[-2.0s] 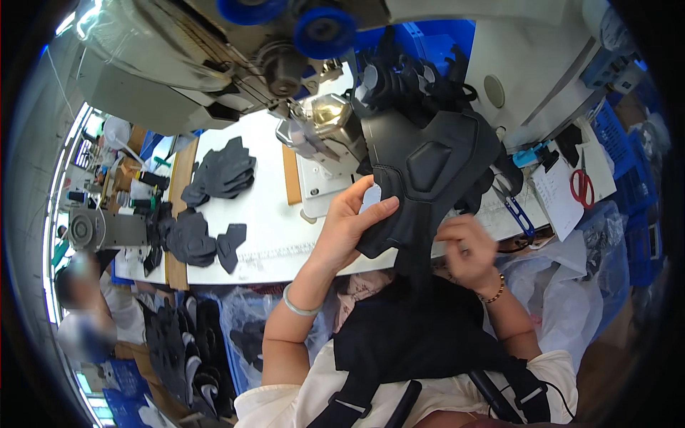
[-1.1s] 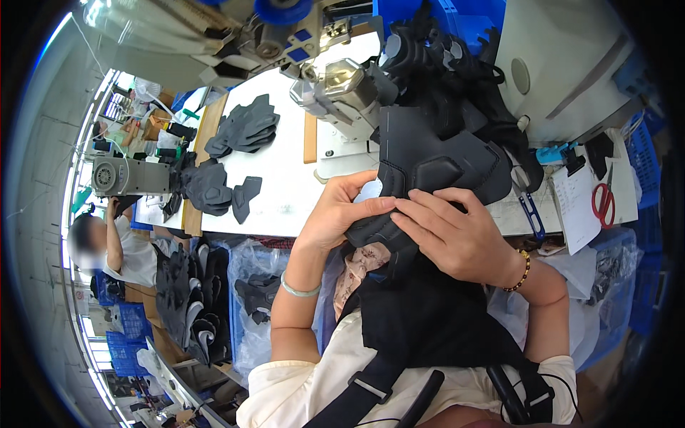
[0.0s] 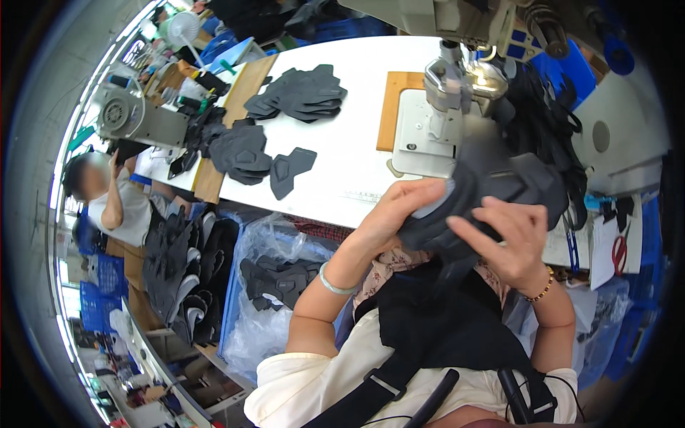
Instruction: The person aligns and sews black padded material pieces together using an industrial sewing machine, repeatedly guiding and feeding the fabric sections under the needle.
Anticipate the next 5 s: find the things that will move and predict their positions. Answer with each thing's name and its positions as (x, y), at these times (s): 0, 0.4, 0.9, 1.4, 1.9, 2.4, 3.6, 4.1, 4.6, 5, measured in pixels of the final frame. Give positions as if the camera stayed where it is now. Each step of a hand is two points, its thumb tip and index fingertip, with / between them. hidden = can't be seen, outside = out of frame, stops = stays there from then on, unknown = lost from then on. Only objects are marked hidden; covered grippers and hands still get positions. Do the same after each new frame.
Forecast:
large black padded shoe upper with strap: (490, 195) (509, 141) (504, 124) (503, 124) (501, 125) (502, 125) (519, 129) (529, 126) (530, 122) (536, 124)
small black embossed panel: (310, 90) (310, 90) (310, 90) (310, 90) (310, 90) (310, 90) (330, 79) (465, 129) stops
left hand: (435, 185)/(454, 185) (344, 236)/(348, 248) (382, 309)/(383, 314) (398, 287)/(397, 288) (399, 266)/(397, 263) (421, 235)/(418, 226) (333, 78)/(335, 57) (418, 171)/(473, 118) (443, 129)/(472, 107) (442, 125)/(470, 102)
right hand: (483, 233)/(462, 216) (534, 149)/(513, 115) (518, 142)/(502, 112) (515, 131)/(503, 108) (521, 136)/(505, 109) (528, 139)/(506, 107) (518, 141)/(497, 107) (512, 138)/(499, 105) (510, 158)/(505, 115) (516, 149)/(512, 130)

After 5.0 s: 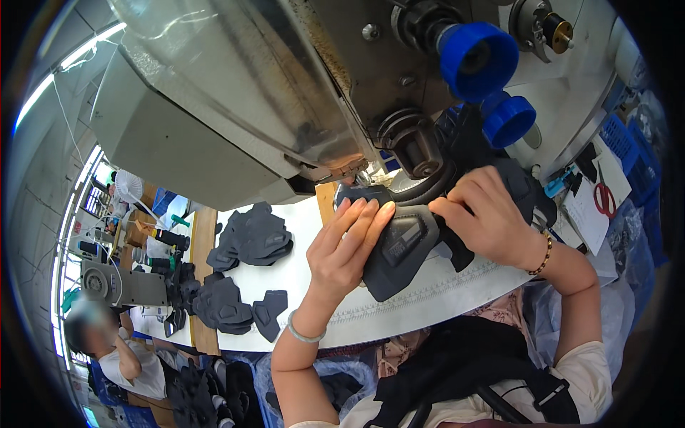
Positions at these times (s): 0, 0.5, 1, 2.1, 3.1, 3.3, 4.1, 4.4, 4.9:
small black embossed panel: (396, 238) (390, 239) (386, 245) (392, 240) (384, 233) stops
left hand: (372, 237)/(386, 205) (373, 236)/(382, 202) (370, 238)/(378, 212) (371, 239)/(378, 208) (365, 229)/(374, 191) (361, 228)/(373, 190) (360, 224)/(371, 190) (363, 230)/(374, 196) (366, 246)/(375, 198)
right hand: (450, 220)/(437, 209) (437, 239)/(419, 229) (443, 224)/(422, 210) (442, 213)/(425, 201) (437, 210)/(423, 196) (436, 212)/(423, 197) (436, 213)/(421, 195) (436, 216)/(421, 200) (437, 210)/(419, 192)

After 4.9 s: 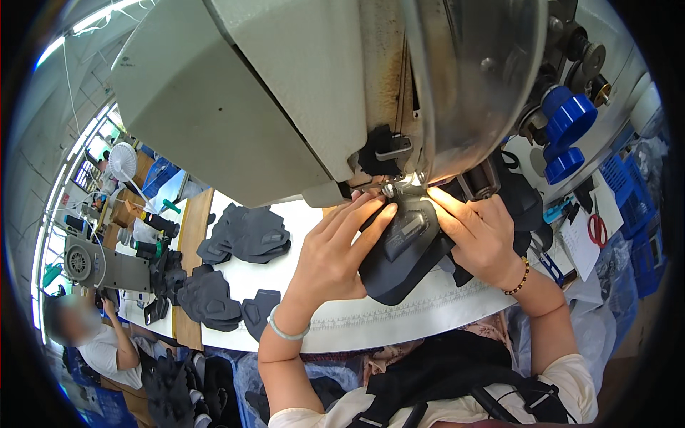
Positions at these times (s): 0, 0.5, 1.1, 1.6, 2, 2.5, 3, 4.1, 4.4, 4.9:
large black padded shoe upper with strap: (474, 203) (458, 210) (456, 218) (451, 222) (446, 223) (446, 224) (443, 233) (432, 251) stops
small black embossed panel: (399, 240) (380, 223) (385, 223) (381, 220) (371, 219) (364, 223) (352, 218) (354, 208) (350, 207) (356, 210)
left hand: (377, 255)/(396, 208) (380, 245)/(392, 207) (394, 255)/(406, 216) (395, 251)/(406, 214) (420, 252)/(407, 212) (394, 247)/(396, 211) (376, 236)/(383, 216) (368, 226)/(377, 203) (372, 235)/(386, 207) (371, 238)/(391, 215)
right hand: (449, 225)/(436, 207) (455, 223)/(434, 202) (461, 218)/(434, 202) (454, 221)/(432, 198) (451, 226)/(431, 200) (451, 233)/(429, 206) (466, 223)/(461, 194) (431, 217)/(425, 192) (430, 213)/(423, 191) (431, 215)/(425, 197)

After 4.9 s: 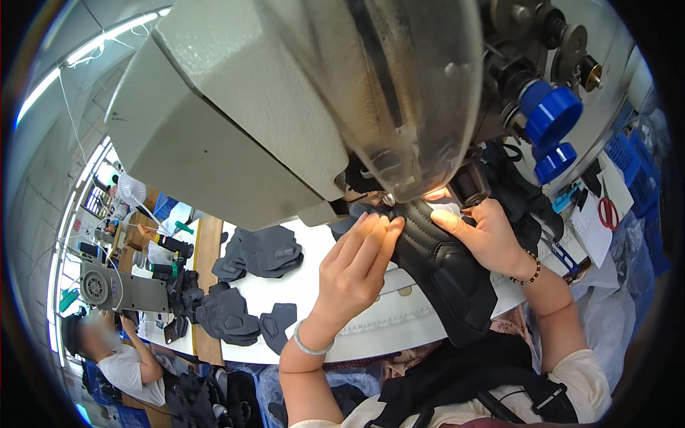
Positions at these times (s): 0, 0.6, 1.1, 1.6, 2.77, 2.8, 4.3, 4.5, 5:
large black padded shoe upper with strap: (441, 256) (436, 240) (435, 253) (431, 256) (430, 251) (430, 251) (458, 218) stops
left hand: (378, 247)/(395, 223) (375, 230)/(384, 209) (382, 248)/(391, 221) (372, 243)/(389, 216) (365, 236)/(379, 210) (365, 236)/(378, 210) (369, 234)/(380, 211) (370, 222)/(368, 203) (371, 232)/(372, 215)
right hand: (435, 219)/(428, 202) (414, 268)/(416, 250) (435, 226)/(433, 204) (431, 220)/(430, 197) (432, 206)/(430, 186) (431, 207)/(431, 186) (419, 263)/(410, 235) (421, 258)/(411, 231) (431, 255)/(414, 226)

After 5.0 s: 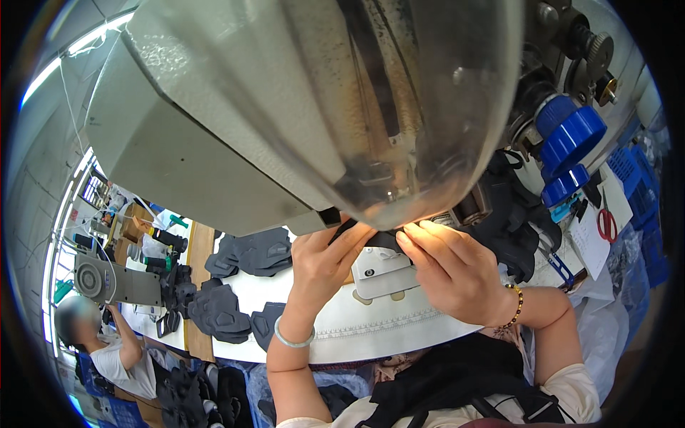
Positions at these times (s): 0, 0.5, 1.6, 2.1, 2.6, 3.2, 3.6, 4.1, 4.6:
large black padded shoe upper with strap: (455, 221) (445, 219) (439, 238) (439, 235) (438, 236) (440, 236) (442, 233) (440, 231) (439, 229)
small black embossed panel: (345, 228) (346, 227) (358, 233) (360, 227) stops
left hand: (365, 236)/(366, 220) (367, 234)/(372, 215) (355, 258)/(384, 225) (373, 254)/(390, 227) (368, 249)/(391, 221) (367, 248)/(386, 222) (370, 247)/(381, 220) (375, 245)/(387, 214) (372, 242)/(382, 213)
right hand: (426, 263)/(410, 234) (426, 262)/(410, 235) (431, 230)/(414, 220) (440, 212)/(416, 214) (433, 212)/(414, 211) (431, 212)/(421, 210) (436, 204)/(425, 195) (437, 194)/(428, 188) (438, 186)/(429, 184)

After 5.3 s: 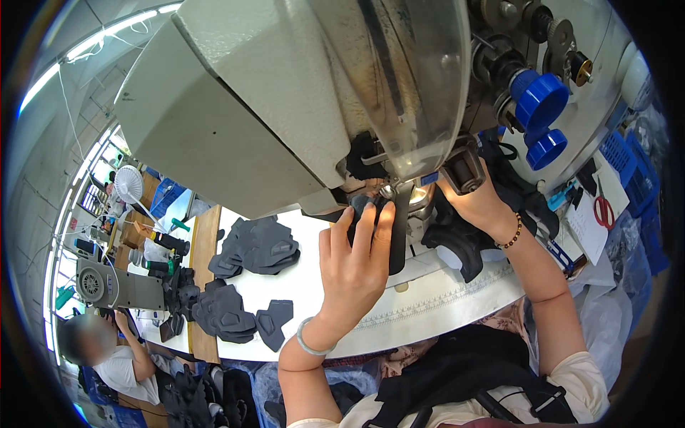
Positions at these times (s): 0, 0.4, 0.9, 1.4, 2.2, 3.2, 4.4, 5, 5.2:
large black padded shoe upper with strap: (440, 214) (442, 214) (443, 215) (446, 216) (442, 220) (433, 202) (419, 196) stops
small black embossed panel: (363, 216) (365, 218) (367, 233) (360, 228) (363, 234) (351, 226) (364, 216) (366, 209) (368, 206)
left hand: (376, 236)/(387, 209) (376, 243)/(387, 211) (366, 255)/(393, 213) (376, 252)/(394, 211) (363, 250)/(378, 218) (391, 252)/(399, 237) (376, 230)/(381, 207) (375, 240)/(389, 218) (374, 233)/(385, 212)
right hand: (427, 176)/(423, 169) (431, 169)/(429, 165) (430, 166)/(426, 163) (430, 168)/(427, 166) (445, 189)/(444, 177) (422, 248)/(420, 242) (420, 236)/(415, 226) (415, 237)/(411, 226) (418, 228)/(408, 219)

